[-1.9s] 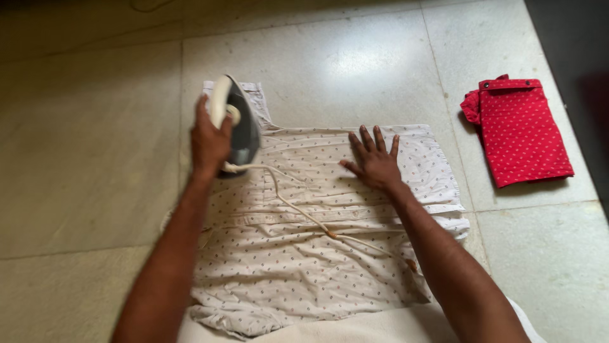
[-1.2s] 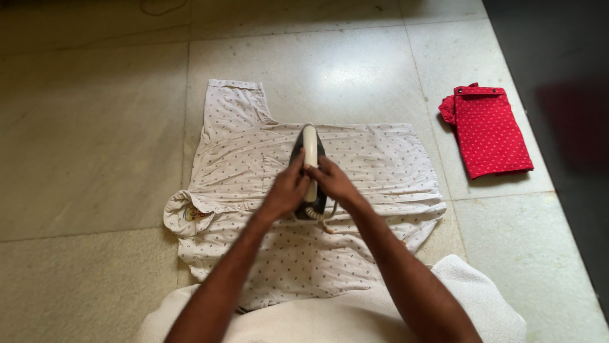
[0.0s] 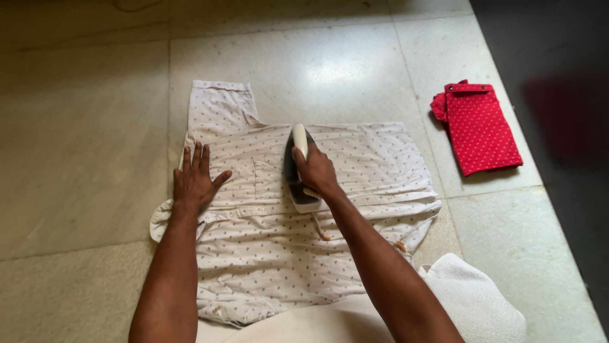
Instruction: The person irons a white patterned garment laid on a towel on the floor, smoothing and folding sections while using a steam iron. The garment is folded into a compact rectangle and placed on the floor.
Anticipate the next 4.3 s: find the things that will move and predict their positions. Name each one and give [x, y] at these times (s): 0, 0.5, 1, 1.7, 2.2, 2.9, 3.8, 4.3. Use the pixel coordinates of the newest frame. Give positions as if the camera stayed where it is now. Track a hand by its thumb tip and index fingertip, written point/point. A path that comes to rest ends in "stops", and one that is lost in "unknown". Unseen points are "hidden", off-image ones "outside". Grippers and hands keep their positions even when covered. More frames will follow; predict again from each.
steam iron: [302, 168] [325, 161] [333, 162] [340, 165] [340, 164] [363, 152] [403, 147] [454, 143]
left hand: [231, 172]/[205, 143] [234, 174]/[205, 144] [256, 171]/[237, 148] [361, 283]/[347, 276] [239, 163]/[223, 139] [241, 176]/[211, 144] [241, 176]/[212, 145] [234, 174]/[206, 145]
right hand: [295, 149]/[307, 153] [325, 140]/[332, 145] [332, 140]/[341, 147] [335, 146]/[344, 149] [334, 147]/[341, 128] [359, 133]/[364, 117] [404, 130]/[408, 115] [456, 142]/[464, 134]

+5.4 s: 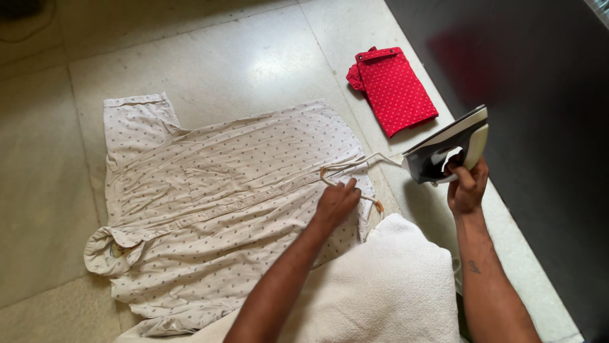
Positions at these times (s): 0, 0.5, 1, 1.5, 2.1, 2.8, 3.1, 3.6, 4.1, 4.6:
steam iron: [449, 150] [456, 121] [435, 137] [426, 154] stops
white patterned shirt: [238, 202] [238, 202] [238, 202] [238, 202] [238, 202] [243, 202] [244, 203] [242, 186] [240, 180] [242, 180]
left hand: [351, 195]/[354, 192] [469, 254]/[468, 255] [388, 225]/[389, 222] [322, 193]/[323, 186] [322, 235]/[330, 225] [96, 237]/[79, 250] [118, 239]/[110, 245] [101, 198]/[98, 198] [97, 180]/[98, 185] [90, 190]/[103, 188]
right hand: [454, 166]/[459, 154] [464, 136]/[466, 119] [436, 154]/[441, 139] [422, 179]/[424, 162] [419, 186]/[426, 163] [352, 163]/[360, 146] [354, 170]/[361, 147] [353, 134]/[361, 121] [349, 122]/[351, 113] [349, 125]/[352, 128]

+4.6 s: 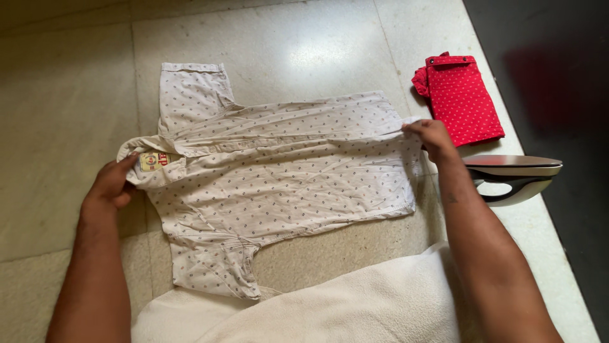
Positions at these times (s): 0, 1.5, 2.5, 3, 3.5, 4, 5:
white patterned shirt: [281, 167] [260, 117] [291, 211] [295, 208] [293, 204] [292, 206] [286, 189]
left hand: [134, 153]/[145, 153] [44, 200]/[46, 169] [125, 222]/[124, 218] [188, 130]/[173, 126] [193, 137]/[189, 130] [208, 129]/[206, 115] [140, 250]/[118, 252]
right hand: [404, 127]/[407, 131] [469, 115]/[471, 101] [409, 200]/[410, 183] [369, 143]/[370, 138] [373, 140]/[375, 140] [373, 140]/[374, 137] [328, 167]/[331, 136]

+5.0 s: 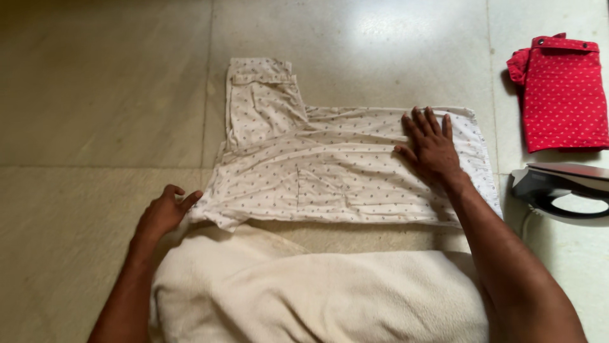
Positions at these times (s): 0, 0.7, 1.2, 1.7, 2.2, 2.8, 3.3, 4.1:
steam iron: [563, 191] [563, 191] [563, 191] [563, 191] [563, 191] [563, 191] [563, 191] [451, 163]
white patterned shirt: [341, 165] [346, 178] stops
left hand: [197, 197]/[178, 195] [207, 199]/[203, 179] [198, 198]/[198, 190] [201, 208]/[197, 187] [204, 196]/[204, 189] [216, 197]/[217, 190] [251, 177]/[250, 157] [292, 197]/[277, 148]
right hand: [396, 149]/[405, 116] [221, 230]/[237, 212] [236, 219]/[245, 213] [249, 213]/[248, 205] [293, 237]/[284, 223] [438, 222]/[433, 207] outside [453, 168]/[445, 155]

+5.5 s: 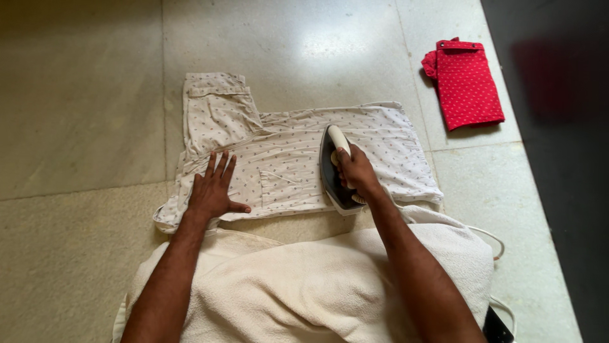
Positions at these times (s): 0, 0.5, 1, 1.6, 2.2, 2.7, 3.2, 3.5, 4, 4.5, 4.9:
steam iron: [341, 169] [371, 167] [385, 156] [367, 176] [371, 168] [395, 166] [410, 168] [418, 165] [337, 168] [314, 154] [335, 149]
left hand: [249, 215]/[233, 156] [251, 214]/[234, 155] [321, 203]/[325, 193] [352, 225]/[356, 210] [347, 216]/[353, 205] [345, 217]/[353, 192] [344, 216]/[353, 191] [347, 220]/[351, 188] [289, 151]/[273, 114] [284, 164]/[266, 112] [285, 166]/[263, 110]
right hand: [340, 148]/[338, 155] [373, 145]/[370, 155] [388, 141]/[384, 145] [366, 159]/[366, 166] [370, 149]/[371, 157] [396, 147]/[398, 155] [412, 146]/[413, 157] [421, 142]/[421, 156] [332, 162]/[335, 146] [309, 141]/[313, 135] [330, 132]/[337, 127]

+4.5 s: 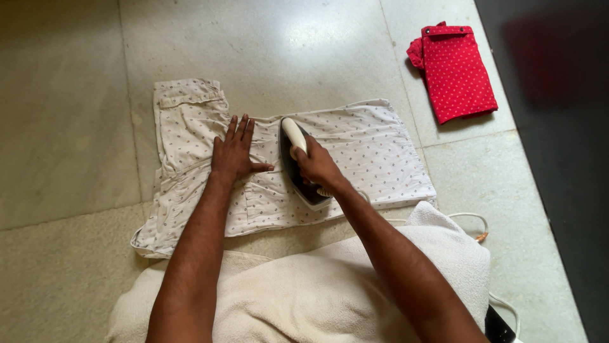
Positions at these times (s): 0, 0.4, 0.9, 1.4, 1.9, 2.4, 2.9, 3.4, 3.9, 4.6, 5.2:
steam iron: [302, 162] [323, 155] [359, 144] [382, 143] [327, 173] [294, 168] [241, 185] [213, 151] [229, 151] [240, 151] [227, 140]
left hand: [272, 173]/[250, 120] [273, 174]/[247, 118] [271, 174]/[245, 119] [272, 172]/[245, 119] [253, 200]/[243, 152] [251, 227]/[235, 165] [231, 206]/[176, 163] [224, 200]/[164, 171] stops
right hand: [296, 148]/[300, 142] [317, 138]/[324, 131] [358, 123]/[361, 122] [385, 121]/[384, 129] [323, 173]/[320, 154] [285, 162]/[294, 156] [228, 180]/[230, 166] [196, 136]/[205, 126] [215, 135]/[229, 130] [228, 135]/[243, 128] [212, 121]/[225, 114]

